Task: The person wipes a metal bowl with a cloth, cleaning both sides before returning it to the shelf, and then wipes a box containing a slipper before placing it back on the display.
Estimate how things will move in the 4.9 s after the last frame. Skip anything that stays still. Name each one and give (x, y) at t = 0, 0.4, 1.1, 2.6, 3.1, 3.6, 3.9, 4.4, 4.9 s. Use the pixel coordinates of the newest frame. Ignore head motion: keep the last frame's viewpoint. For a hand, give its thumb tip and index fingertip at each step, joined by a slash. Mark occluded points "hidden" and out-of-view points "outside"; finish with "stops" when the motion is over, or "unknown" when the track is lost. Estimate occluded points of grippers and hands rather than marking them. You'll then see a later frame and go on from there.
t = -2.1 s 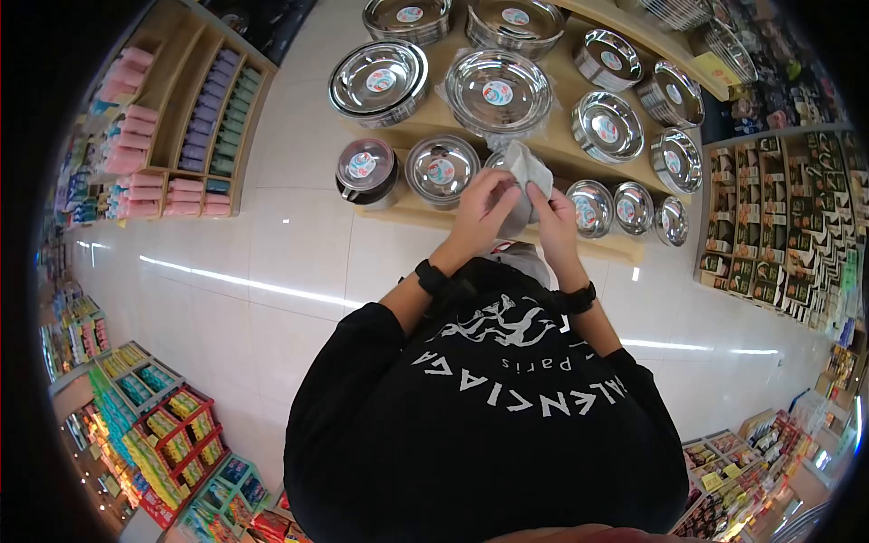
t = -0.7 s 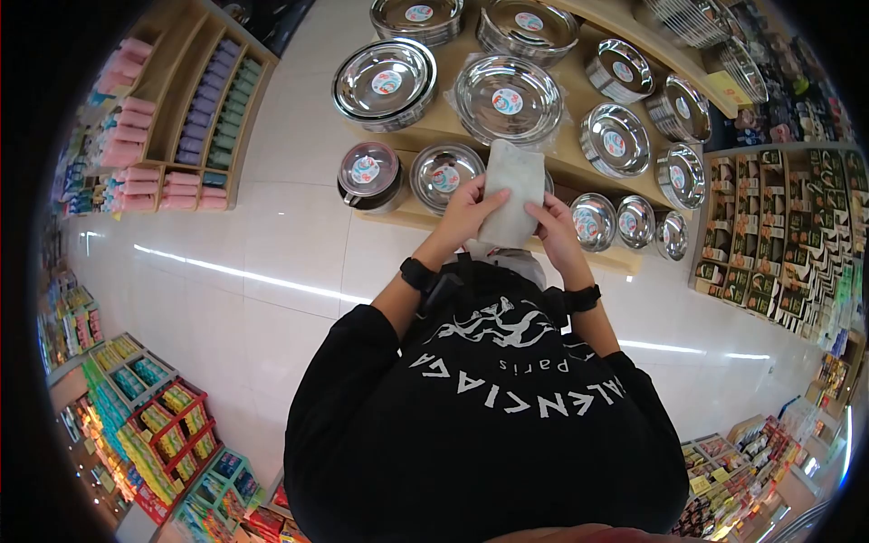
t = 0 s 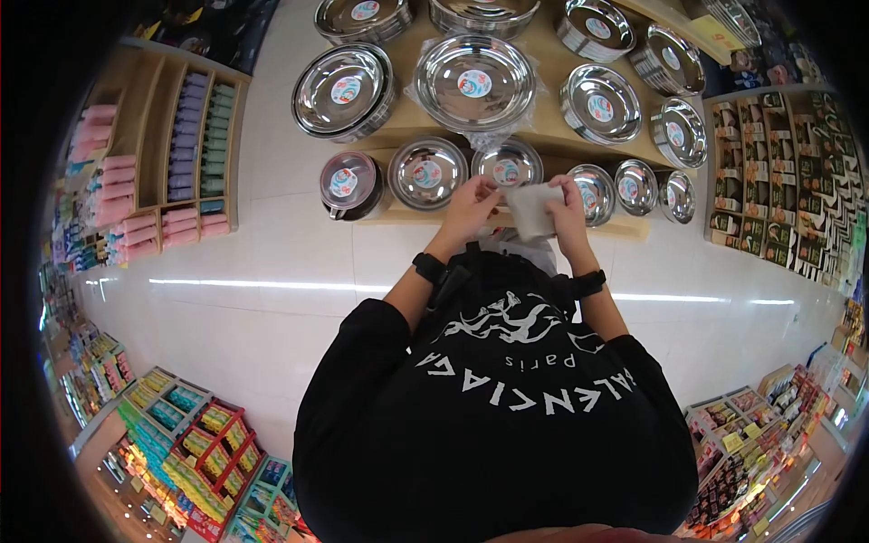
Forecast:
gray cleaning cloth: (532, 210) (521, 235) (527, 247) (606, 382) (626, 358) (614, 379) (647, 365) (621, 391) (631, 371)
steel bowl with sticker: (508, 168) (508, 168) (519, 189) (646, 409) (654, 420) (658, 402) (671, 420) (647, 417) (656, 427)
left hand: (499, 192)/(498, 189) (492, 196)/(492, 218) (500, 208)/(499, 214) (584, 366)/(582, 338) (607, 369)/(599, 344) (607, 363)/(602, 339) (625, 378)/(618, 352) (604, 375)/(593, 347) (617, 383)/(610, 354)
right hand: (547, 197)/(548, 191) (524, 204)/(519, 212) (533, 215)/(528, 220) (607, 388)/(610, 374) (631, 368)/(632, 354) (622, 390)/(615, 377) (640, 376)/(652, 364) (628, 395)/(623, 389) (645, 368)/(645, 355)

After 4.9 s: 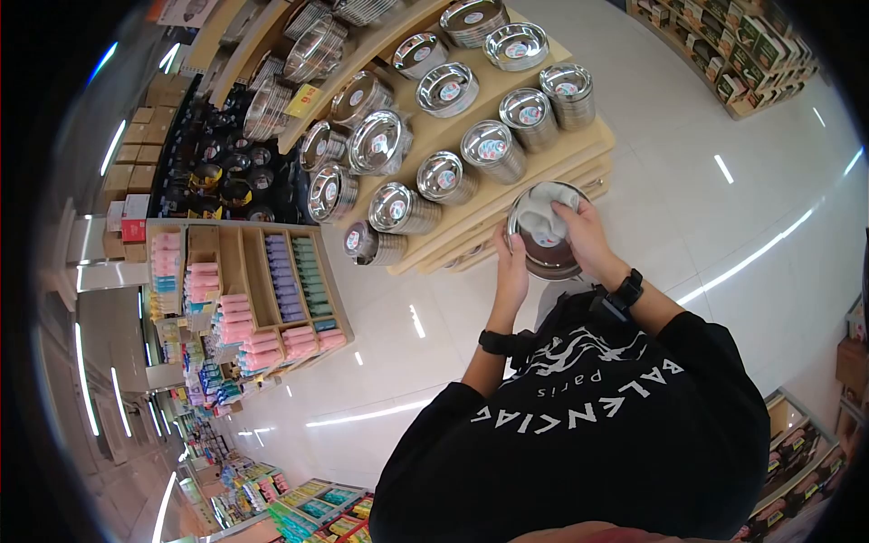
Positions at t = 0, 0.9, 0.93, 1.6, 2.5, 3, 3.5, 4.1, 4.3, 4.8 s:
gray cleaning cloth: (542, 217) (555, 228) (554, 224) (581, 220) (548, 224) (514, 196) (425, 170) (395, 170) (415, 146) (389, 188)
steel bowl with sticker: (550, 231) (535, 232) (533, 231) (529, 242) (524, 249) (489, 232) (417, 198) (389, 199) (399, 183) (387, 215)
left hand: (515, 232)/(507, 217) (496, 238)/(492, 225) (494, 237)/(491, 224) (497, 247)/(481, 230) (500, 262)/(495, 242) (475, 256)/(469, 240) (413, 200)/(404, 187) (384, 191)/(375, 172) (387, 190)/(377, 175) (379, 207)/(373, 197)
right hand: (553, 204)/(544, 193) (570, 236)/(558, 224) (570, 234)/(556, 220) (578, 217)/(569, 198) (561, 237)/(541, 214) (529, 217)/(506, 189) (444, 175)/(418, 166) (410, 175)/(386, 168) (420, 159)/(409, 139) (401, 191)/(381, 186)

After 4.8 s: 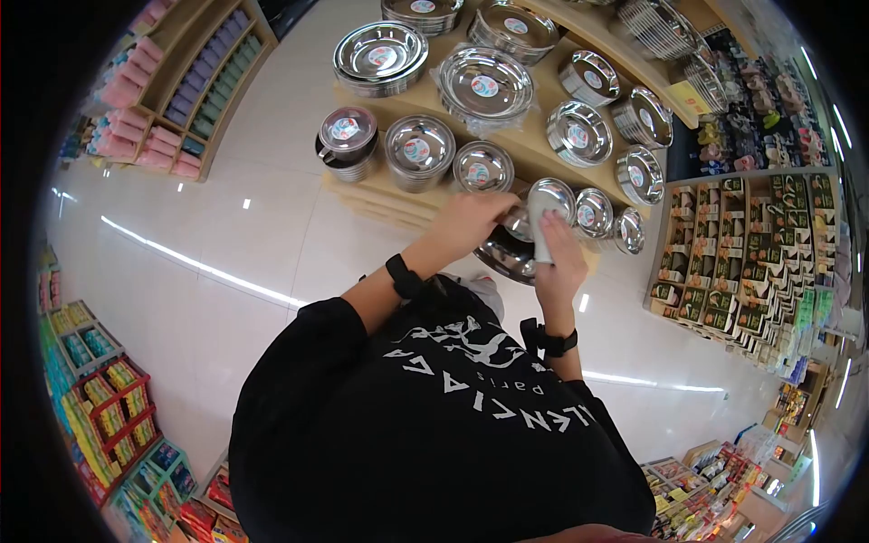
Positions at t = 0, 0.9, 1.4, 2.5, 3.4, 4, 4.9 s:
gray cleaning cloth: (545, 225) (558, 216) (555, 205) (482, 226) (542, 253) (592, 266) (643, 267)
steel bowl with sticker: (513, 244) (505, 231) (499, 213) (487, 169) stops
steel bowl with sticker: (551, 194) (551, 194) (551, 194) (551, 194) (549, 206) (583, 205) (643, 263)
left hand: (504, 216)/(512, 201) (470, 225)/(468, 207) (465, 205)/(466, 189) (470, 187)/(460, 196) (533, 206)/(518, 210) (569, 195)/(569, 186) (642, 252)/(635, 231)
right hand: (547, 241)/(544, 217) (549, 224)/(557, 212) (554, 214)/(557, 197) (495, 202)/(491, 209) (557, 230)/(552, 238) (601, 236)/(592, 243) (640, 267)/(639, 254)

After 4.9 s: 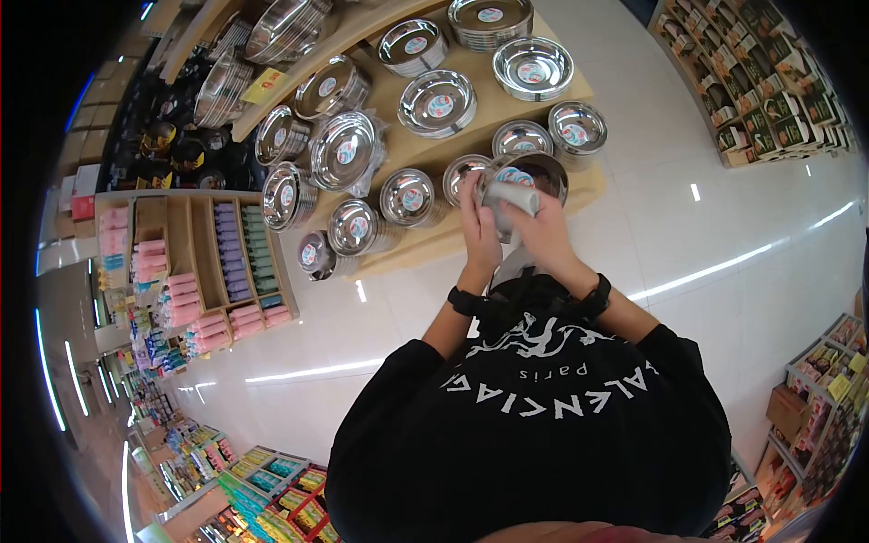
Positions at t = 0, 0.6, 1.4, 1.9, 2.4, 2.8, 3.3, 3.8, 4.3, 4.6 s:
gray cleaning cloth: (512, 201) (541, 224) (561, 185) (593, 171) (599, 175) (559, 193) (570, 187) (604, 183) (604, 188) (577, 197)
steel bowl with sticker: (527, 187) (522, 189) (526, 187) (547, 191) (550, 183) (544, 214) (540, 188) (560, 185) (566, 194) (562, 209)
left hand: (480, 196)/(478, 171) (471, 186)/(474, 163) (475, 180)/(480, 158) (514, 199)/(512, 166) (509, 195)/(506, 167) (527, 193)/(533, 170) (515, 194)/(519, 172) (534, 190)/(532, 175) (533, 184)/(525, 165) (529, 205)/(531, 190)
right hand: (503, 206)/(496, 192) (556, 233)/(543, 223) (572, 208)/(563, 168) (582, 185)/(583, 158) (588, 190)/(594, 154) (572, 203)/(558, 172) (573, 196)/(567, 167) (596, 193)/(602, 162) (599, 200)/(605, 171) (584, 209)/(580, 180)

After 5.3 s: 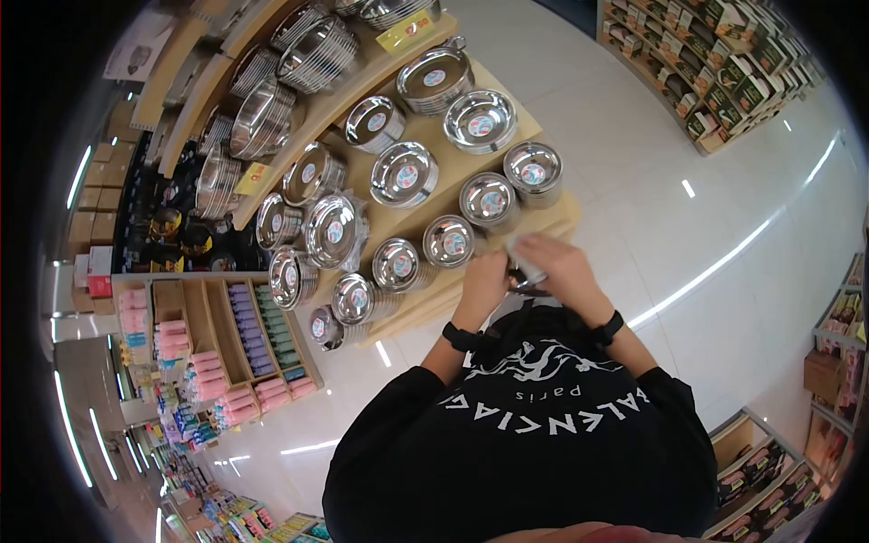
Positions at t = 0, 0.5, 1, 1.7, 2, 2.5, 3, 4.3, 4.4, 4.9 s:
gray cleaning cloth: (524, 259) (587, 223) (478, 238) (436, 231) (428, 253) (482, 275) (477, 269) (534, 222) (528, 224) (516, 228)
steel bowl with sticker: (521, 273) (540, 237) (487, 264) (416, 256) (426, 239) (423, 257) (429, 245) (445, 237) stops
left hand: (509, 268)/(502, 264) (518, 240)/(511, 226) (466, 254)/(463, 245) (423, 246)/(427, 220) (421, 246)/(421, 230) (427, 268)/(428, 260) (426, 258)/(413, 250) (452, 205)/(448, 198) (461, 207)/(454, 207) (454, 196)/(447, 195)
right hand: (539, 268)/(522, 246) (575, 226)/(581, 204) (502, 243)/(473, 226) (448, 238)/(427, 220) (435, 249)/(420, 236) (470, 257)/(480, 261) (470, 251)/(478, 252) (518, 199)/(529, 207) (513, 206)/(524, 215) (504, 208)/(510, 216)

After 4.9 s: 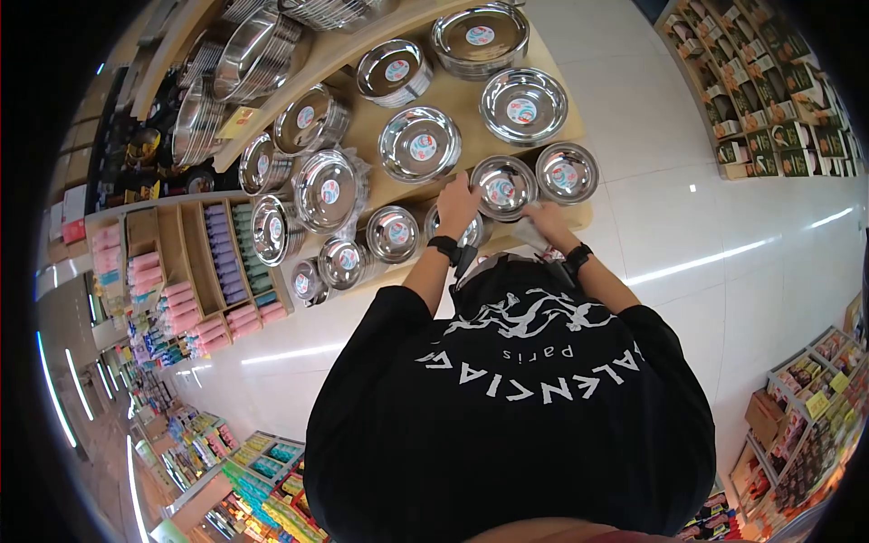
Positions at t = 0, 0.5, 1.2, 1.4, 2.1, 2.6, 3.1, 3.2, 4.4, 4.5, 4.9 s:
gray cleaning cloth: (531, 233) (506, 229) (386, 289) (384, 292) (405, 262) (385, 270) (408, 216) (423, 220) (395, 278) (385, 294) (445, 263)
steel bowl with sticker: (502, 187) (449, 192) (369, 242) (365, 247) (381, 258) (393, 252) (376, 247) (372, 250) (395, 290) (397, 299) (426, 245)
left hand: (475, 188)/(466, 185) (418, 198)/(417, 176) (352, 264)/(326, 243) (343, 264)/(322, 244) (358, 265)/(343, 236) (369, 266)/(360, 237) (344, 259)/(340, 238) (342, 263)/(338, 242) (382, 294)/(372, 262) (387, 292)/(385, 260) (422, 250)/(419, 230)
right hand: (524, 210)/(528, 217) (496, 205)/(496, 204) (398, 292)/(367, 277) (400, 295)/(370, 283) (415, 269)/(408, 261) (382, 271)/(376, 262) (409, 219)/(407, 197) (418, 234)/(423, 204) (414, 277)/(386, 264) (408, 287)/(378, 279) (460, 260)/(435, 244)

